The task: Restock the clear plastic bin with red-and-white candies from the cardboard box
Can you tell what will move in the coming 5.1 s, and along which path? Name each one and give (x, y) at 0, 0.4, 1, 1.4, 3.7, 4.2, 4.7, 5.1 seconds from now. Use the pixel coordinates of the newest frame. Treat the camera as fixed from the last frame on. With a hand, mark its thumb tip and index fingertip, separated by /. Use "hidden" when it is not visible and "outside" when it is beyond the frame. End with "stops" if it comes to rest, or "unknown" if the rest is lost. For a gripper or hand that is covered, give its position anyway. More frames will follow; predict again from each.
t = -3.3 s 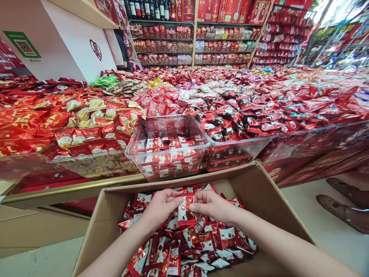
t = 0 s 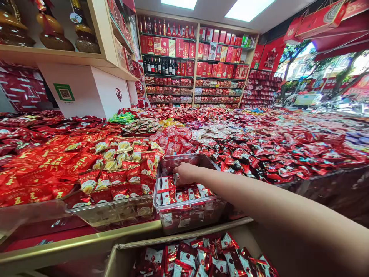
red-and-white candy packet: hidden hidden hidden (190, 256) (189, 178) (190, 178) (190, 178) hidden
right hand: (177, 187)/(173, 174) (179, 179)/(177, 173) (217, 270)/(212, 264) (192, 264)/(194, 250) (196, 178)/(196, 176) unknown

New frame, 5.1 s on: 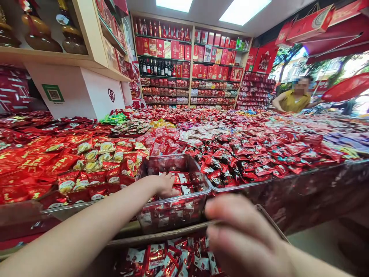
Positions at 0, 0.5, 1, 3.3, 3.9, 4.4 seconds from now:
left hand: (181, 194)/(175, 176) (179, 174)/(183, 165) outside outside (179, 196)/(184, 197) (177, 194)/(174, 200)

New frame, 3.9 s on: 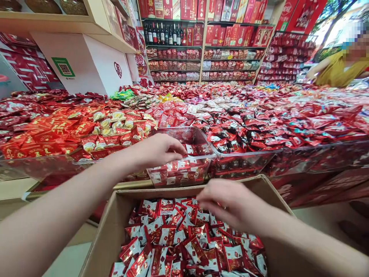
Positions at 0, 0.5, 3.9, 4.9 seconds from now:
red-and-white candy packet: hidden hidden (174, 216) (180, 208)
left hand: (181, 155)/(186, 157) (180, 152)/(177, 159) unknown
right hand: (204, 205)/(199, 206) (187, 146)/(185, 150) (182, 230)/(178, 215) (191, 202)/(187, 204)

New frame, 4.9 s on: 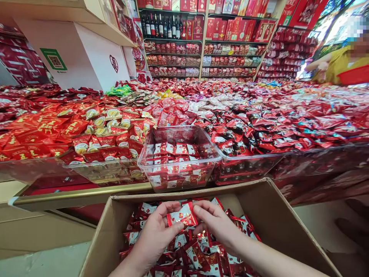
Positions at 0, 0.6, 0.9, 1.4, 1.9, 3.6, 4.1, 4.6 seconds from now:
red-and-white candy packet: hidden hidden (184, 241) (186, 233) (183, 226) (157, 162) hidden hidden
left hand: (185, 222)/(180, 205) outside/(179, 275) (180, 241)/(182, 244) (186, 219)/(186, 218) (188, 235)/(184, 218) unknown
right hand: (194, 209)/(189, 211) (211, 223)/(207, 223) (198, 232)/(195, 229) (190, 225)/(198, 232) (190, 225)/(196, 223) (160, 164)/(164, 161) unknown

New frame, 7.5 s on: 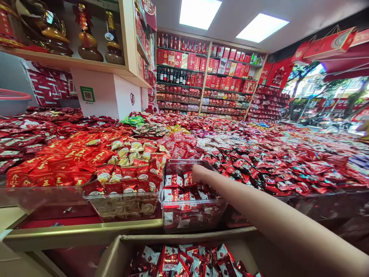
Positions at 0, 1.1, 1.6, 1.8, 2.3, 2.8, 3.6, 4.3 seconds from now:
right hand: (188, 179)/(191, 179) (192, 188)/(191, 185) (194, 177)/(194, 175) (215, 276)/outside outside outside outside (220, 257)/(215, 268)

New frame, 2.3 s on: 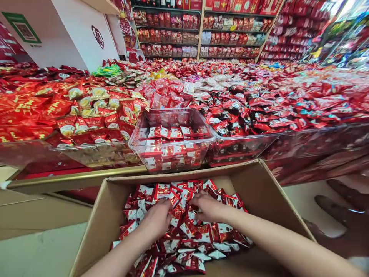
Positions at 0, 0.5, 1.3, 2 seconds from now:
left hand: (170, 217)/(174, 214) (174, 208)/(178, 204) (171, 226)/(171, 218) (173, 192)/(190, 202)
right hand: (198, 218)/(192, 207) (198, 221)/(195, 211) (186, 214)/(179, 202) (190, 187)/(188, 194)

